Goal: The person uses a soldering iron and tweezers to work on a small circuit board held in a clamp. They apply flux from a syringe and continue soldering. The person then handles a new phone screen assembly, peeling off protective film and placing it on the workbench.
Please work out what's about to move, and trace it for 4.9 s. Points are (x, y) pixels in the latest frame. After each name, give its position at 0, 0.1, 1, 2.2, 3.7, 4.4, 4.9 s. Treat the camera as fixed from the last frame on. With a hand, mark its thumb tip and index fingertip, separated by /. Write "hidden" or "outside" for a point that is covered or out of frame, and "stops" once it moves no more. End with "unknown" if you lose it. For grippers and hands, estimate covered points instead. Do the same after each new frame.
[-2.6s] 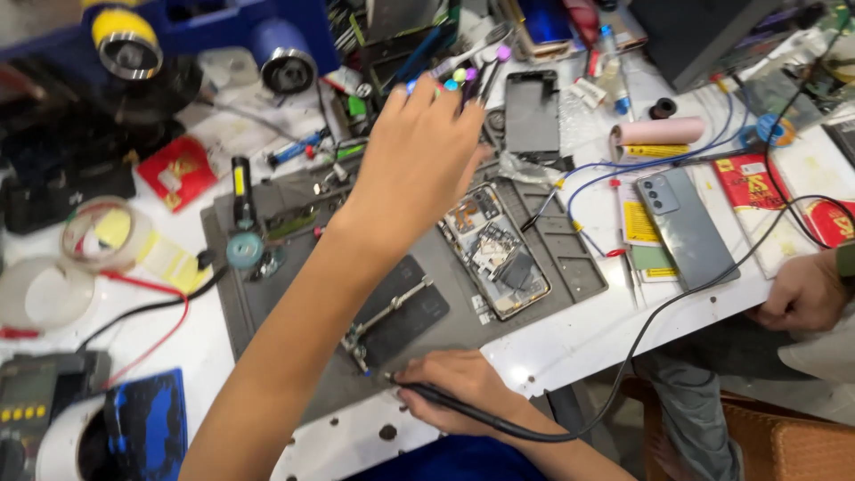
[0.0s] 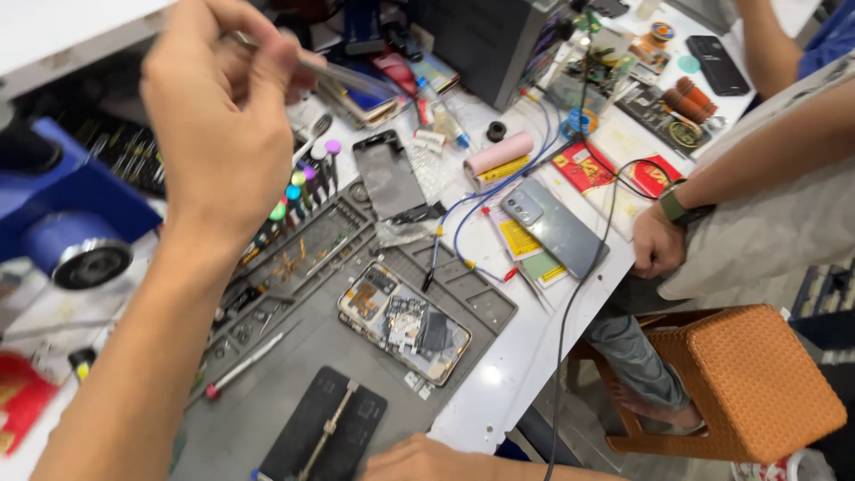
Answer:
black soldering iron: hidden hidden (410, 450) outside outside outside outside
metal tweezers: (321, 67) (310, 79) outside outside outside stops
left hand: (286, 37)/(273, 47) (241, 16)/(230, 40) outside outside outside stops

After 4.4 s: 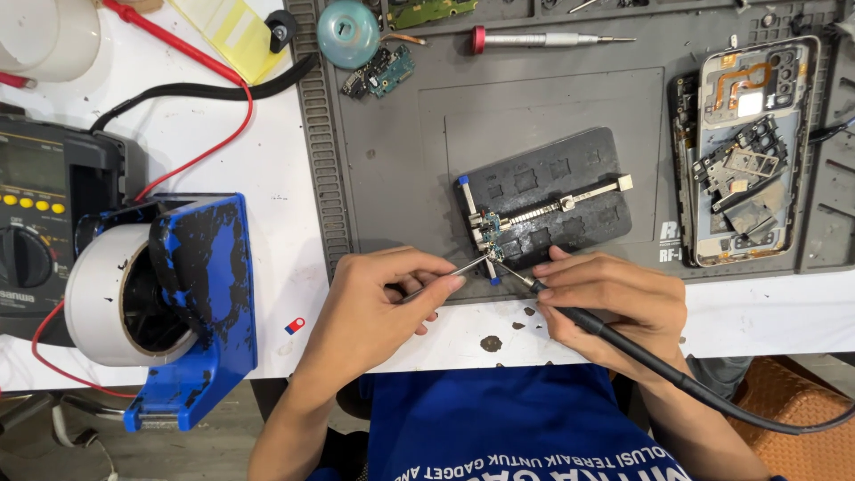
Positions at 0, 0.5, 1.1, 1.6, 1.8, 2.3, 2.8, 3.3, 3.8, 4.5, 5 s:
black soldering iron: (612, 337) (610, 333) (612, 334) (616, 324) (612, 323) (612, 320) (627, 248) (622, 245) (614, 231) (625, 219) (613, 208)
right hand: (536, 302)/(538, 304) (537, 300)/(541, 306) (539, 302)/(542, 305) (568, 290)/(571, 290) (567, 293)/(566, 287) (545, 293)/(553, 282) (579, 256)/(571, 245) (566, 255)/(565, 246) (554, 248)/(561, 238) (547, 246)/(553, 239) (543, 236)/(554, 231)

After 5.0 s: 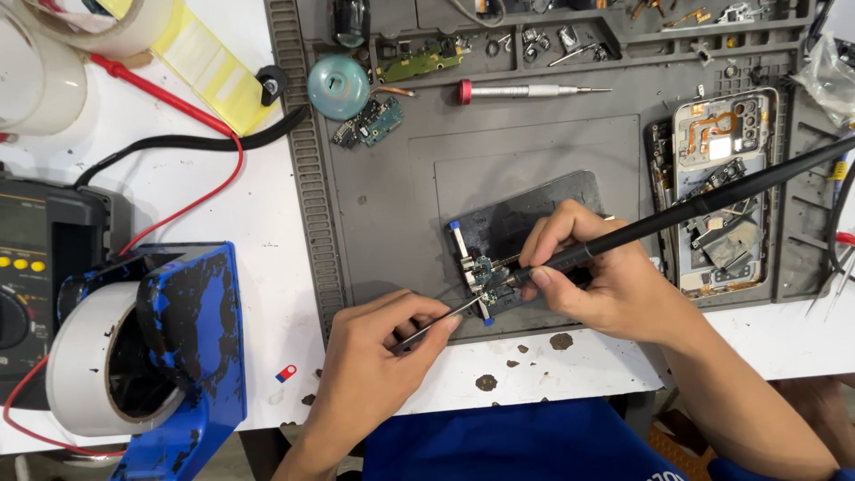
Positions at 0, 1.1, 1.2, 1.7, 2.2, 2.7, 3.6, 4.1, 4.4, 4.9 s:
black soldering iron: (597, 246) (599, 246) (597, 248) (599, 251) (593, 251) (594, 252) (594, 306) (591, 359) (591, 362) (577, 379)
right hand: (531, 273)/(541, 267) (532, 273)/(545, 266) (531, 274)/(545, 265) (526, 280)/(541, 269) (529, 278)/(541, 266) (536, 275)/(549, 264) (557, 299)/(585, 298) (540, 331)/(562, 329) (536, 330)/(557, 333) (526, 343)/(537, 344)

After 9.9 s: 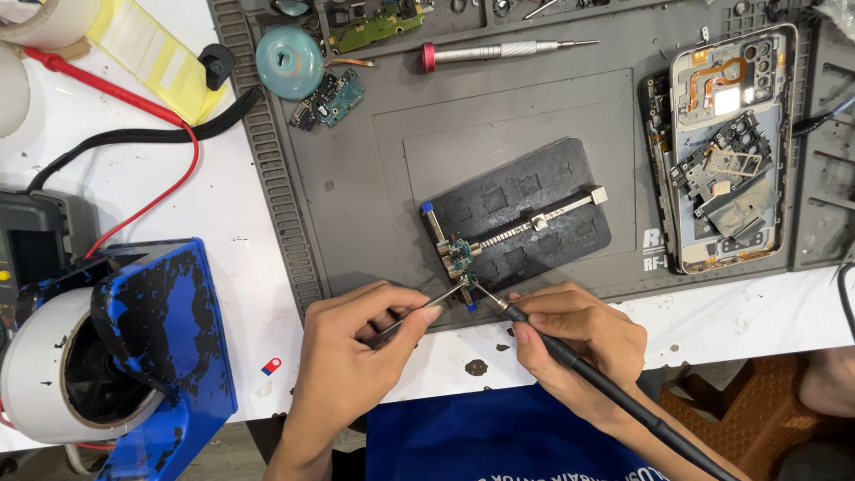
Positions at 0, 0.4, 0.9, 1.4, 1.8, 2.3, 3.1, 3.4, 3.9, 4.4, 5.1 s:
right hand: (516, 328)/(538, 327) (520, 326)/(543, 326) (513, 331)/(537, 334) (515, 342)/(538, 339) (506, 338)/(522, 337) (503, 337)/(520, 339) (506, 336)/(522, 335) (512, 337)/(528, 336) (526, 326)/(545, 333) (526, 326)/(546, 331) (520, 326)/(538, 327)

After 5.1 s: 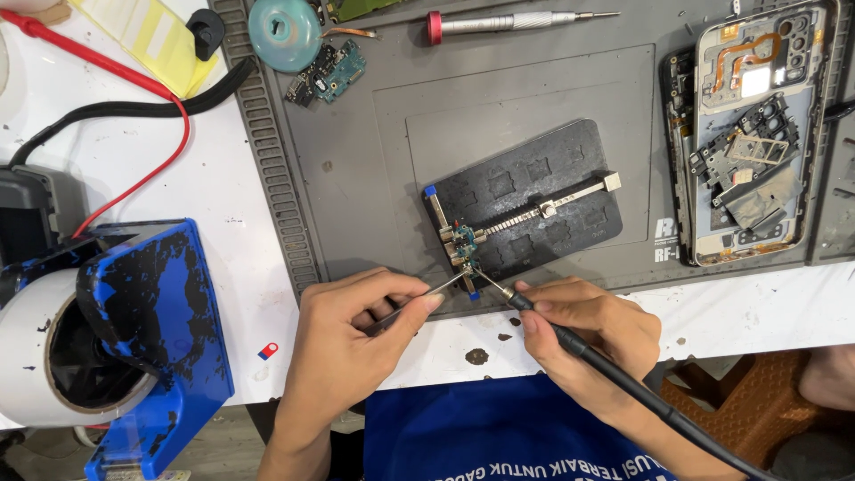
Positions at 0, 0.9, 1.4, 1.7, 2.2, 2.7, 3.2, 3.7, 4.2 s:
black soldering iron: (585, 351) (586, 352) (586, 353) (581, 359) (594, 339) (625, 267) (607, 249) (605, 264) (602, 248)
right hand: (524, 317)/(544, 319) (522, 314)/(544, 319) (519, 317)/(541, 318) (518, 322)/(540, 319) (530, 312)/(550, 311) (581, 288)/(572, 263) (566, 258)/(562, 252) (563, 272)/(554, 262) (562, 266)/(554, 252)

